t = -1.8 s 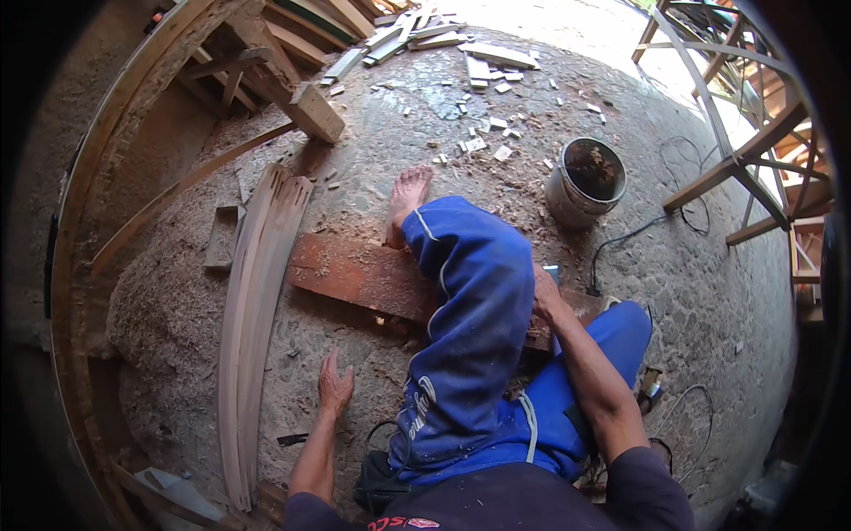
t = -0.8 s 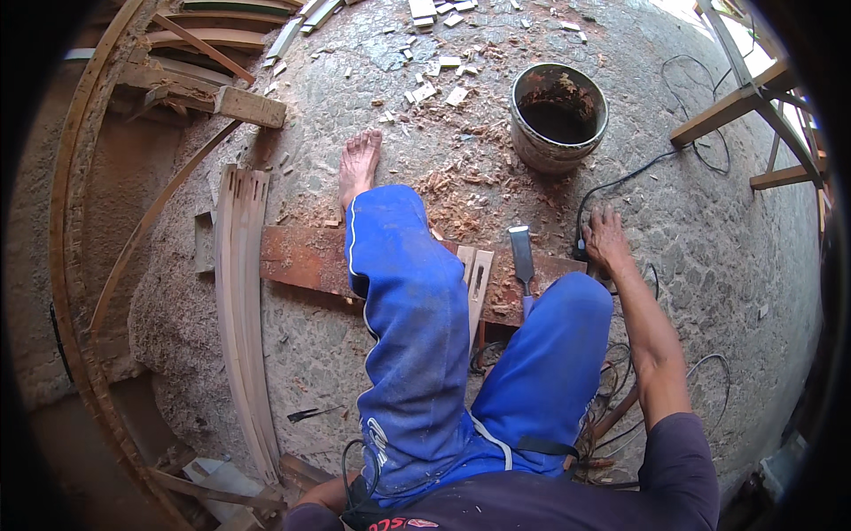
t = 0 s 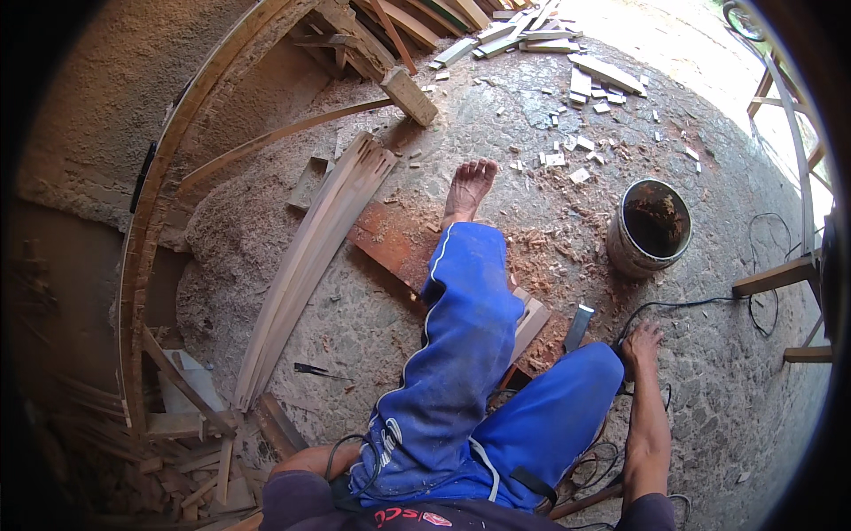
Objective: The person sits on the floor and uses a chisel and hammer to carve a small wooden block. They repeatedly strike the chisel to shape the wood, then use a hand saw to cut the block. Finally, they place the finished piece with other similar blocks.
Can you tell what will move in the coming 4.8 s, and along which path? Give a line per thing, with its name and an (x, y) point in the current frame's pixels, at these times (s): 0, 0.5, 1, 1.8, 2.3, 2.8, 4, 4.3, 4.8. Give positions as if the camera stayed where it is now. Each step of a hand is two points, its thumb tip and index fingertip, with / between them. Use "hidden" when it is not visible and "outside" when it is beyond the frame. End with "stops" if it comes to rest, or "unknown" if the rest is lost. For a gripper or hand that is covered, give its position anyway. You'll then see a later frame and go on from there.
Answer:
pair of slotted wooden rails: (528, 325) (466, 313) (409, 300) (376, 285) (399, 321) (408, 313) (382, 302) (379, 306) (366, 291)
left hand: (479, 180)/(490, 161) (459, 153)/(469, 130) (429, 285)/(412, 269) (380, 301)/(362, 284) (353, 347)/(383, 372) (366, 365)/(373, 358) (327, 376)/(317, 366) (329, 364)/(322, 356) (354, 336)/(333, 303)
right hand: (626, 336)/(645, 321) (632, 334)/(649, 320) (644, 336)/(653, 323) (663, 328)/(670, 325) (483, 243)/(485, 222) (433, 288)/(407, 266) (407, 295)/(369, 270) (404, 294)/(373, 269) (468, 188)/(479, 164)

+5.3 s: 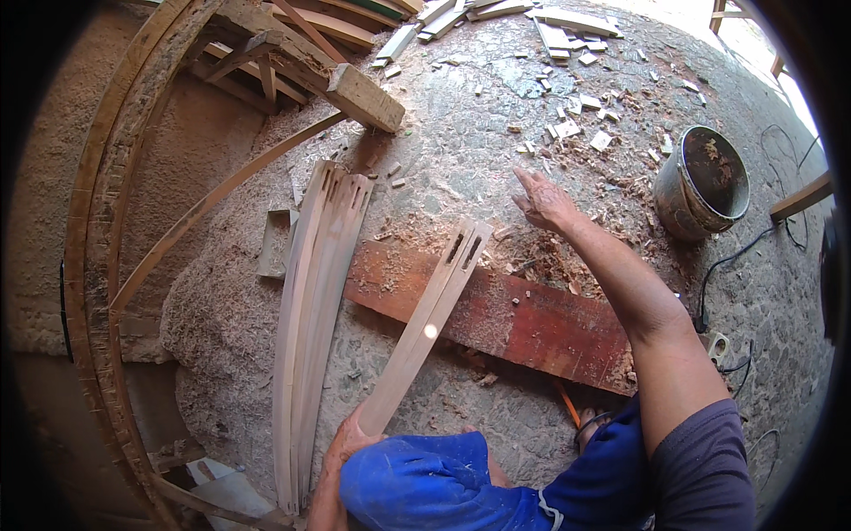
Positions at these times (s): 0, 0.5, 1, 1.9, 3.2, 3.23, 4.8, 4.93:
pair of slotted wooden rails: (406, 365) (414, 361) (392, 382) (373, 425) (416, 441) (416, 443) (411, 401) (395, 391)
left hand: (392, 440)/(373, 396) (395, 443)/(366, 402) (399, 411)/(363, 392) (401, 418)/(362, 401) (435, 405)/(416, 402) (434, 409)/(416, 405) (414, 492)/(382, 463) (396, 487)/(366, 462)
right hand: (515, 198)/(518, 169) (525, 214)/(525, 189) (542, 212)/(538, 182) (564, 176)/(541, 153) (472, 369)/(412, 366) (472, 372)/(415, 366) (430, 430)/(396, 428) (401, 420)/(370, 416)

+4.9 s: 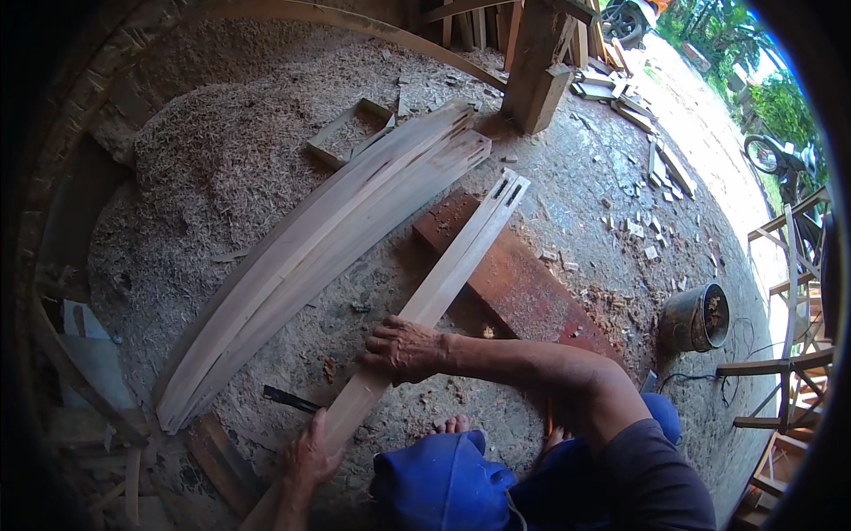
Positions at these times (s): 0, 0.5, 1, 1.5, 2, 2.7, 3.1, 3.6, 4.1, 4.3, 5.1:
pair of slotted wooden rails: (403, 342) (351, 353) (375, 306) (374, 265) (370, 279) (379, 308) (429, 279) (461, 256) (415, 285) stops
reddish wooden plank: (532, 299) (532, 299) (532, 299) (617, 315) (617, 280) (596, 254) (599, 266) (596, 270) (602, 277) stops
pale tenoned wooden block: (657, 166) (657, 166) (657, 166) (657, 166) (657, 166) (657, 166) (657, 166) (657, 166) (657, 166) (657, 166) (642, 178)
left hand: (342, 451)/(318, 408) (347, 392)/(316, 373) (362, 363)/(336, 336) (342, 365)/(318, 337) (349, 365)/(323, 339) (338, 399)/(312, 372) (452, 311)/(427, 254) (512, 251)/(501, 204) (556, 210)/(551, 175) (619, 174)/(620, 155) (655, 179)/(649, 153)
right hand: (397, 376)/(365, 357) (533, 361)/(536, 307) (531, 337)/(526, 291) (552, 376)/(559, 350) (594, 344)/(596, 317) (598, 286)/(607, 263) (623, 278)/(626, 270) (613, 282)/(613, 281) (608, 289)/(610, 286) stops

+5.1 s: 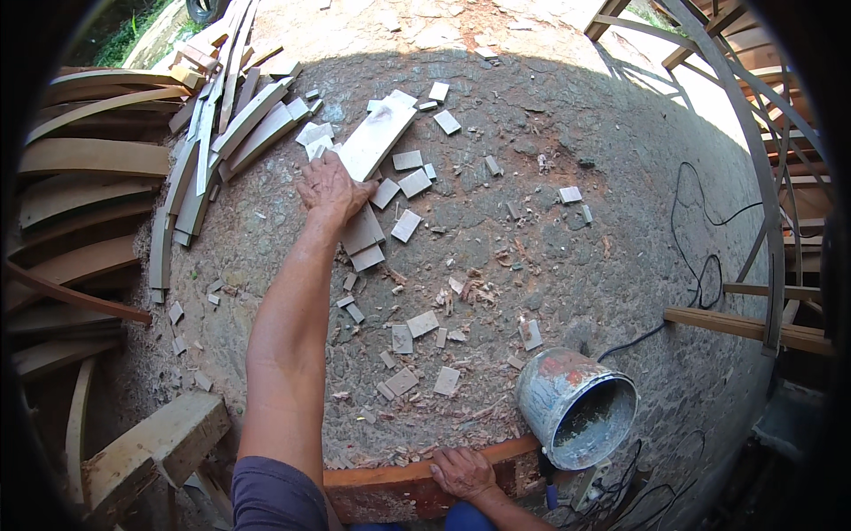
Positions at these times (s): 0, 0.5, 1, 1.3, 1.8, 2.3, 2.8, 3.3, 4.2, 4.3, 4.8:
pale tenoned wooden block: (374, 138) (375, 190) (401, 498) (417, 516) outside outside stops
pale tenoned wooden block: (356, 226) (363, 285) (343, 483) (353, 489) outside outside outside outside outside stops
wooden-handled hammer: (634, 493) (634, 493) (634, 493) (634, 493) (634, 493) (634, 493) (634, 493) (632, 474) (636, 497) (632, 500) (614, 497)
left hand: (374, 193)/(331, 159) (373, 266)/(343, 242) (373, 506)/(407, 484) (406, 526)/(409, 512) outside outside outside outside outside outside outside
right hand: (435, 467)/(439, 455) (435, 461)/(441, 453) (433, 439)/(439, 430) (433, 485)/(436, 452) outside outside outside (612, 483)/(628, 472) (628, 492)/(630, 489) (624, 495)/(627, 491) (600, 497)/(604, 489)

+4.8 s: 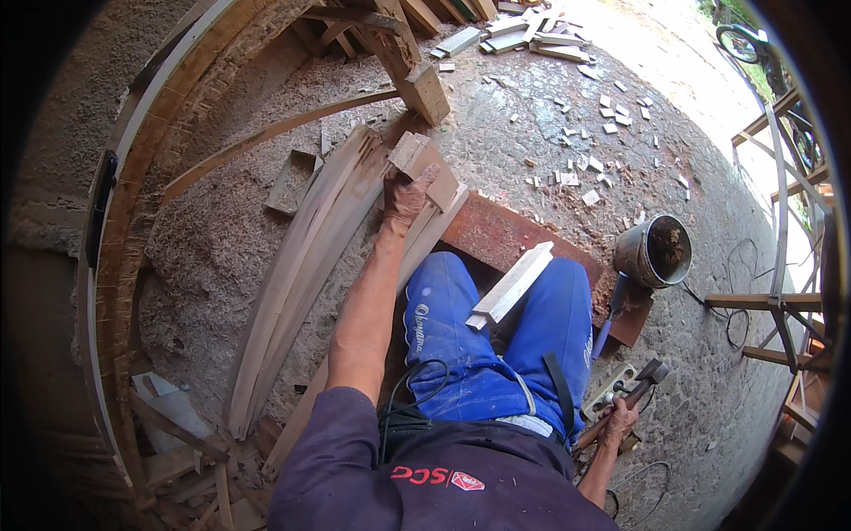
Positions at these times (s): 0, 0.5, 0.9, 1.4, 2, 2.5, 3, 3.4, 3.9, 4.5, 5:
pale tenoned wooden block: (512, 285) (512, 285) (512, 285) (519, 288) (562, 208) stops
pale tenoned wooden block: (425, 170) (437, 169) (425, 171) (434, 205) (476, 248) (520, 269) (530, 260) (504, 297) stops
wooden-handled hammer: (634, 394) (622, 381) (618, 375) (611, 364) (611, 364) (611, 364) hidden hidden hidden hidden hidden
blue-handled chisel: (610, 316) (610, 316) (610, 316) (610, 316) (610, 316) (610, 316) (605, 311) (603, 307) (628, 311) (546, 307) (540, 304)
left hand: (439, 169)/(429, 158) (466, 168)/(448, 152) (460, 169)/(448, 155) (378, 198)/(400, 184) (425, 241)/(450, 238) (495, 299)/(499, 245) (531, 292)/(516, 257) (497, 326)/(481, 289) stops
right hand: (618, 397)/(622, 396) (600, 399)/(611, 398) (597, 387)/(606, 388) (493, 321)/(475, 305) (542, 248)/(550, 231) (561, 262)/(549, 256) (592, 335)/(608, 322) (586, 329)/(602, 326) (613, 347)/(627, 324) (549, 340)/(555, 317) (548, 335)/(550, 317)

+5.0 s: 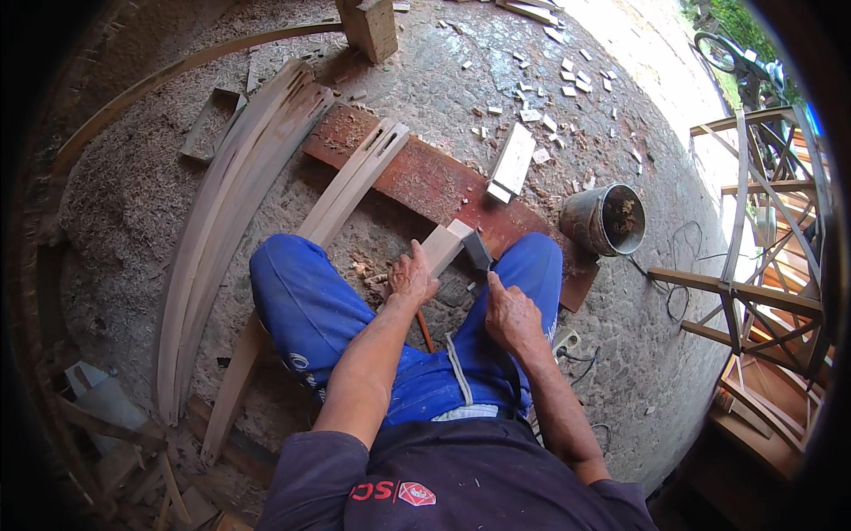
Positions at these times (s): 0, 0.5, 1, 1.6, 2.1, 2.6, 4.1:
blue-handled chisel: (485, 264) (489, 260) (489, 259) (474, 241) (478, 245) (508, 247) (494, 273)
left hand: (432, 283)/(409, 240) (432, 288)/(411, 242) (431, 286)/(410, 239) (430, 287)/(409, 241) (429, 287)/(409, 240) (440, 275)/(430, 262) (442, 282)/(417, 242)
right hand: (494, 299)/(495, 279) (503, 293)/(500, 274) (501, 284)/(498, 271) (491, 269)/(484, 252) (489, 266)/(484, 253) (507, 270)/(514, 250) (495, 303)/(500, 282)

